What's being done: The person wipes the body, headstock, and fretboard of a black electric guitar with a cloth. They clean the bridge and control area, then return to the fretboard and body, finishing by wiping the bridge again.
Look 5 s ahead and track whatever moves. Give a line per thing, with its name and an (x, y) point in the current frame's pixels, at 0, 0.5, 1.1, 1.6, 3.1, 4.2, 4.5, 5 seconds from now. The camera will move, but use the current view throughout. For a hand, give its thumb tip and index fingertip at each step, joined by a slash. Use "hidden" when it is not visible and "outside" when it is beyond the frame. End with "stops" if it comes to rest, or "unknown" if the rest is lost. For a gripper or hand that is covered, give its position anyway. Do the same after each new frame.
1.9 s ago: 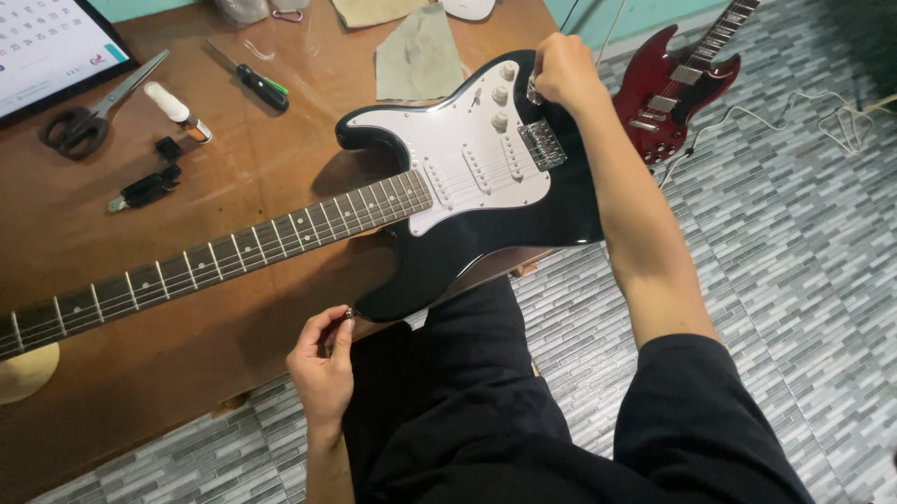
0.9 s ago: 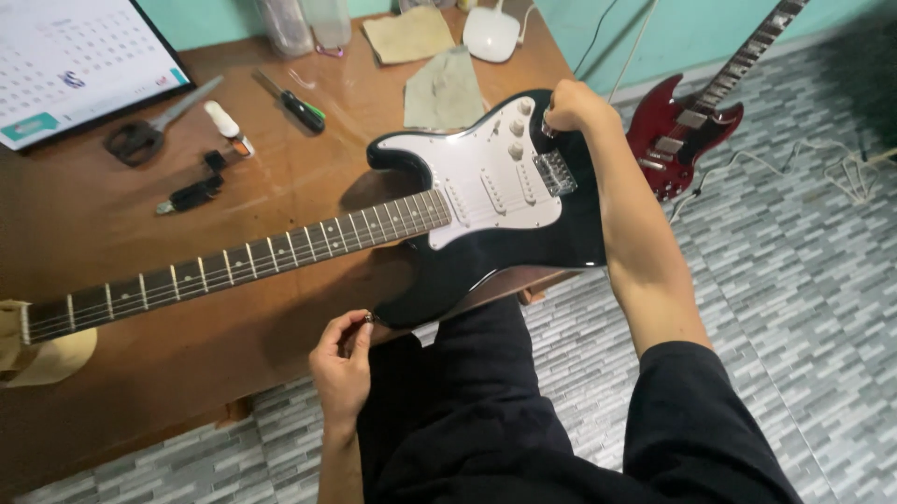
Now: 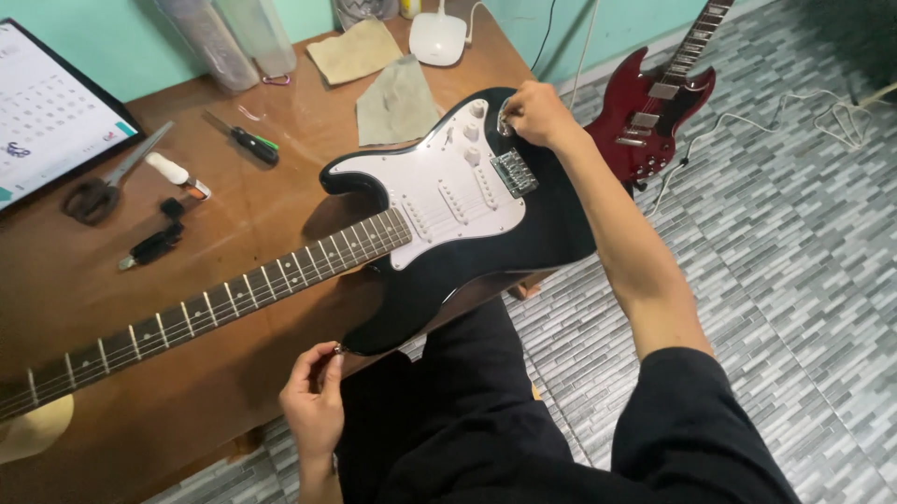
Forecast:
small beige wiping cloth: (505, 123) (500, 111) (512, 120) (495, 133) (525, 156) (547, 141) (549, 158) (541, 142)
right hand: (508, 114)/(503, 117) (503, 98)/(494, 100) (518, 115)/(511, 118) (501, 127)/(491, 129) (538, 167)/(523, 163) (569, 143)/(557, 142) (560, 162)/(550, 148) (559, 155)/(544, 155)

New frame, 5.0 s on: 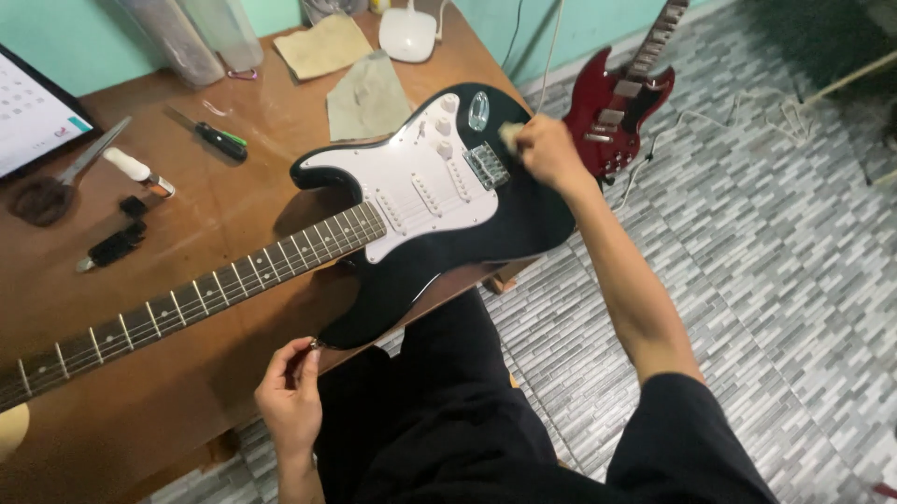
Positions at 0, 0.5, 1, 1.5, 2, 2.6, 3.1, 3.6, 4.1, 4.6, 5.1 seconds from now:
small beige wiping cloth: (512, 136) (499, 122) (487, 116) (450, 106) (462, 141) (462, 138) (458, 145) (457, 152) (512, 192) (538, 179) (531, 160)
right hand: (529, 149)/(514, 149) (496, 126)/(495, 136) (502, 119)/(487, 122) (457, 114)/(449, 114) (474, 142)/(466, 143) (465, 130)/(458, 137) (474, 139)/(465, 141) (465, 144)/(465, 144) (516, 200)/(509, 194) (542, 182)/(537, 185) (535, 163)/(531, 165)

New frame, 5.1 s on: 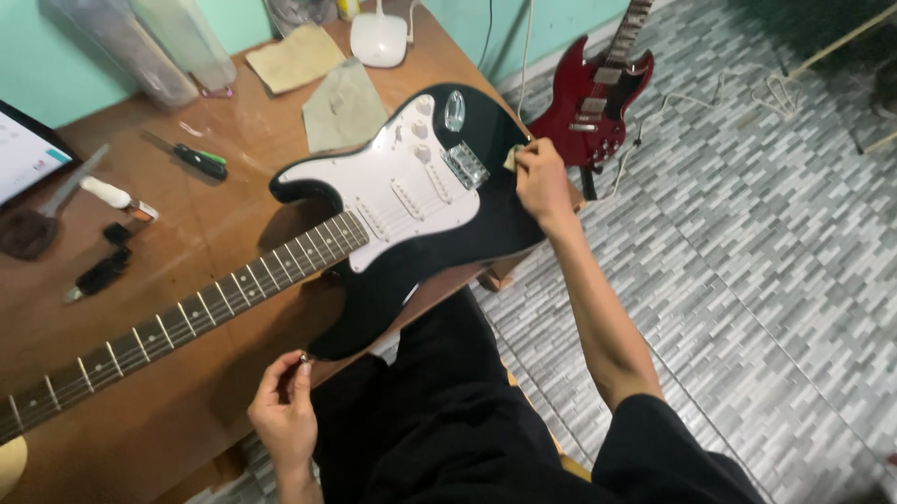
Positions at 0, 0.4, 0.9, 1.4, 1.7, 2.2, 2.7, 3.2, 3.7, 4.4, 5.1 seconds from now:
small beige wiping cloth: (513, 157) (487, 152) (474, 131) (511, 127) (555, 190) (528, 135) (534, 144) (548, 161) (554, 173) (520, 248) (499, 252)
right hand: (517, 160)/(514, 162) (490, 154)/(483, 153) (473, 133)/(470, 131) (520, 130)/(515, 133) (562, 193)/(552, 194) (528, 139)/(523, 137) (539, 149)/(548, 163) (547, 163)/(542, 162) (552, 172)/(555, 179) (521, 260)/(521, 254) (495, 268)/(501, 252)

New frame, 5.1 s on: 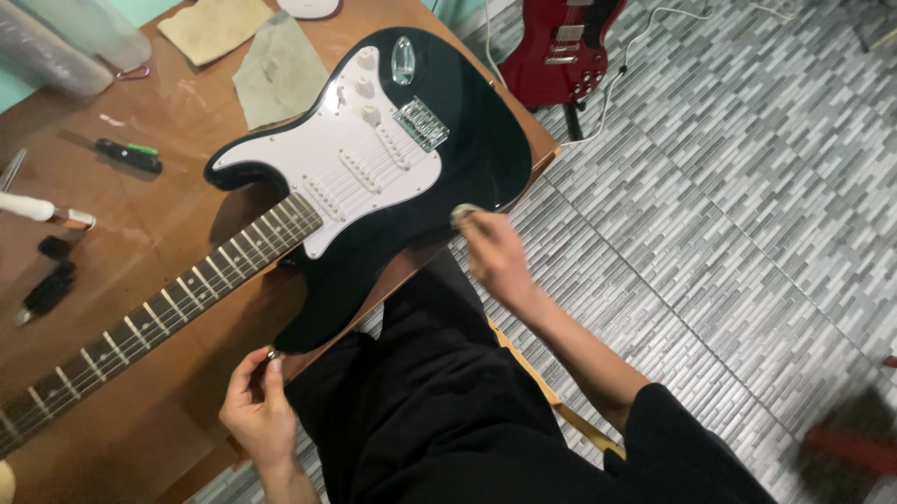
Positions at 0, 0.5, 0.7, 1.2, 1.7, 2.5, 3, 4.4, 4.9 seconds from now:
small beige wiping cloth: (462, 214) (476, 209) (408, 251) (531, 185) (534, 183) (500, 64) (432, 26) (464, 40) (359, 38)
right hand: (461, 232)/(464, 214) (483, 228)/(481, 219) (418, 264)/(412, 256) (529, 191)/(528, 192) (532, 187)/(530, 185) (508, 70)/(501, 67) (433, 30)/(423, 28) (462, 40)/(456, 39) (368, 36)/(353, 41)

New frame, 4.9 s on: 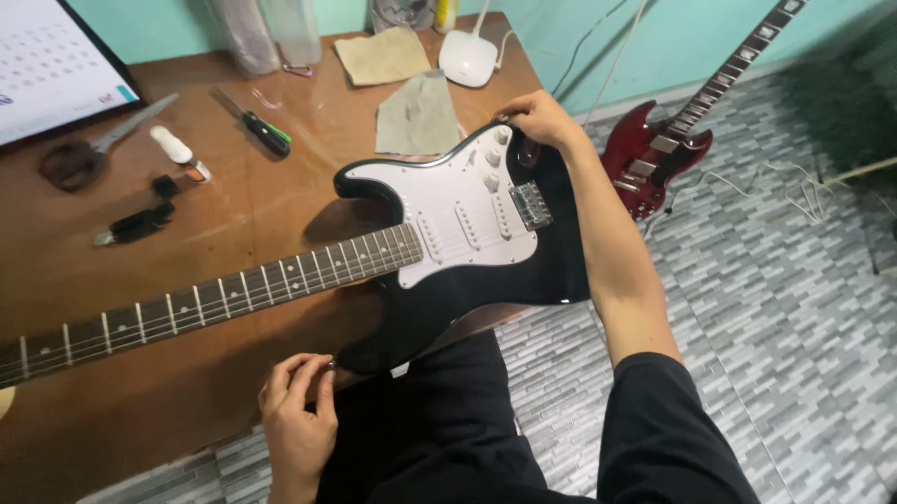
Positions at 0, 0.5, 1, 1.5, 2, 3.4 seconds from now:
small beige wiping cloth: (502, 118) (586, 173) (588, 176) (592, 186) (599, 188) (619, 258)
right hand: (510, 119)/(495, 117) (588, 176)/(579, 178) (600, 185)/(583, 173) (594, 189)/(587, 184) (607, 187)/(605, 186) (619, 270)/(616, 264)

